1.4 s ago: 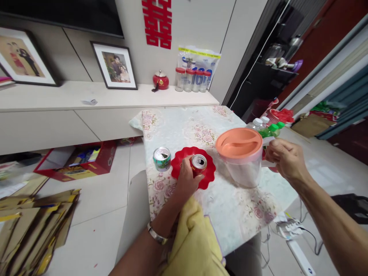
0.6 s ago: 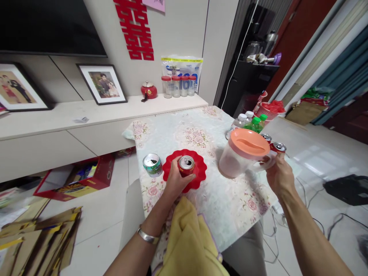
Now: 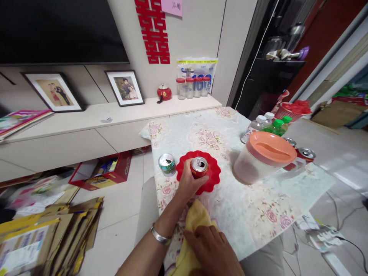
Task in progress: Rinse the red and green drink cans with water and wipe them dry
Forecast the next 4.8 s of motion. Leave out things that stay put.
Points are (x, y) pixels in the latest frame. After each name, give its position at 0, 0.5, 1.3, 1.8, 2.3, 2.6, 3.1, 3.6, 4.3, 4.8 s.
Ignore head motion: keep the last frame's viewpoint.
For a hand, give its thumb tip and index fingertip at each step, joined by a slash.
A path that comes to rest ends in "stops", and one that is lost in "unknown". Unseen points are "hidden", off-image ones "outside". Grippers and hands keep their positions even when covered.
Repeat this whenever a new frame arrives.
red drink can: (198, 168) (195, 170) (208, 192) (218, 204) (218, 206) (222, 213) (220, 208) (219, 215) (207, 215) (200, 207)
yellow cloth: (193, 234) (193, 239) (234, 236) (229, 249) (230, 252) (238, 251) (228, 258) (240, 248) (232, 238) (228, 231)
left hand: (207, 176)/(198, 161) (206, 179)/(196, 162) (218, 203)/(209, 180) (228, 222)/(219, 195) (227, 224)/(218, 195) (230, 234)/(225, 198) (228, 228)/(219, 198) (226, 233)/(218, 205) (215, 231)/(208, 203) (214, 220)/(203, 197)
right hand: (188, 253)/(186, 238) (206, 248)/(199, 242) (253, 208)/(246, 194) (239, 210)/(227, 201) (234, 216)/(228, 221) (237, 206)/(228, 203) (237, 223)/(228, 211) (242, 199)/(238, 201) (199, 182)/(201, 174) (218, 171)/(217, 173)

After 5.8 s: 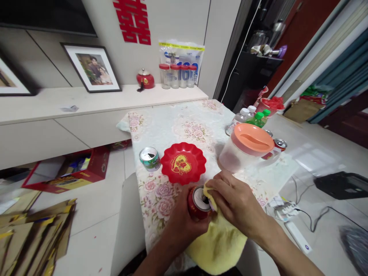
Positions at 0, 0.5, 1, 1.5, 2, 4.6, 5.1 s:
red drink can: (198, 202) (197, 200) (198, 204) (197, 199) (198, 205) (193, 196) (202, 208)
yellow cloth: (217, 242) (210, 254) (217, 250) (211, 255) (217, 247) (208, 238) (223, 242)
left hand: (210, 215)/(202, 190) (210, 216)/(197, 191) (206, 220)/(200, 190) (208, 214)/(195, 190) (208, 224)/(202, 193) (208, 200)/(188, 180) (212, 214)/(203, 188)
right hand: (214, 187)/(207, 188) (208, 209)/(202, 215) (213, 193)/(206, 196) (214, 204)/(207, 207) (210, 190)/(210, 194) (206, 190)/(193, 190) (207, 178)/(196, 186)

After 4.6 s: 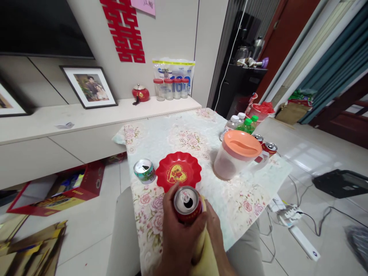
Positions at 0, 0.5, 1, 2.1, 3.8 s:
red drink can: (187, 205) (196, 218) (190, 209) (190, 215) (200, 220)
yellow cloth: (204, 249) (217, 252) (205, 261) hidden hidden
left hand: (202, 209)/(181, 189) (207, 223)/(196, 197) (198, 214)/(186, 190) (204, 219)/(192, 199) (210, 229)/(199, 199)
right hand: (200, 199)/(188, 200) (199, 186)/(190, 195) (205, 194)/(193, 200) unknown

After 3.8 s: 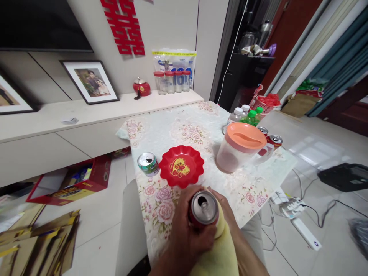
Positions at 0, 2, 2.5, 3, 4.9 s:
red drink can: (203, 210) (269, 155) (267, 154) (264, 154) hidden
green drink can: (148, 164) (148, 164) (147, 164) (146, 164) (188, 166)
left hand: (213, 218)/(202, 191) (156, 177)/(124, 163) unknown

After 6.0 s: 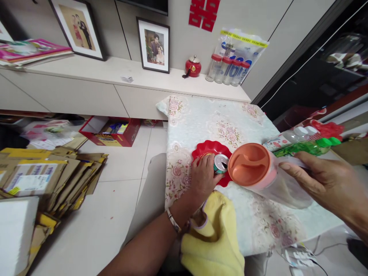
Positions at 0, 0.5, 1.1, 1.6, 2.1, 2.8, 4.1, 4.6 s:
right hand: (286, 165)/(300, 176) (280, 161)/(301, 173) (276, 160)/(298, 171) (276, 158)/(297, 170) (276, 159)/(296, 170) (275, 160)/(296, 169) stops

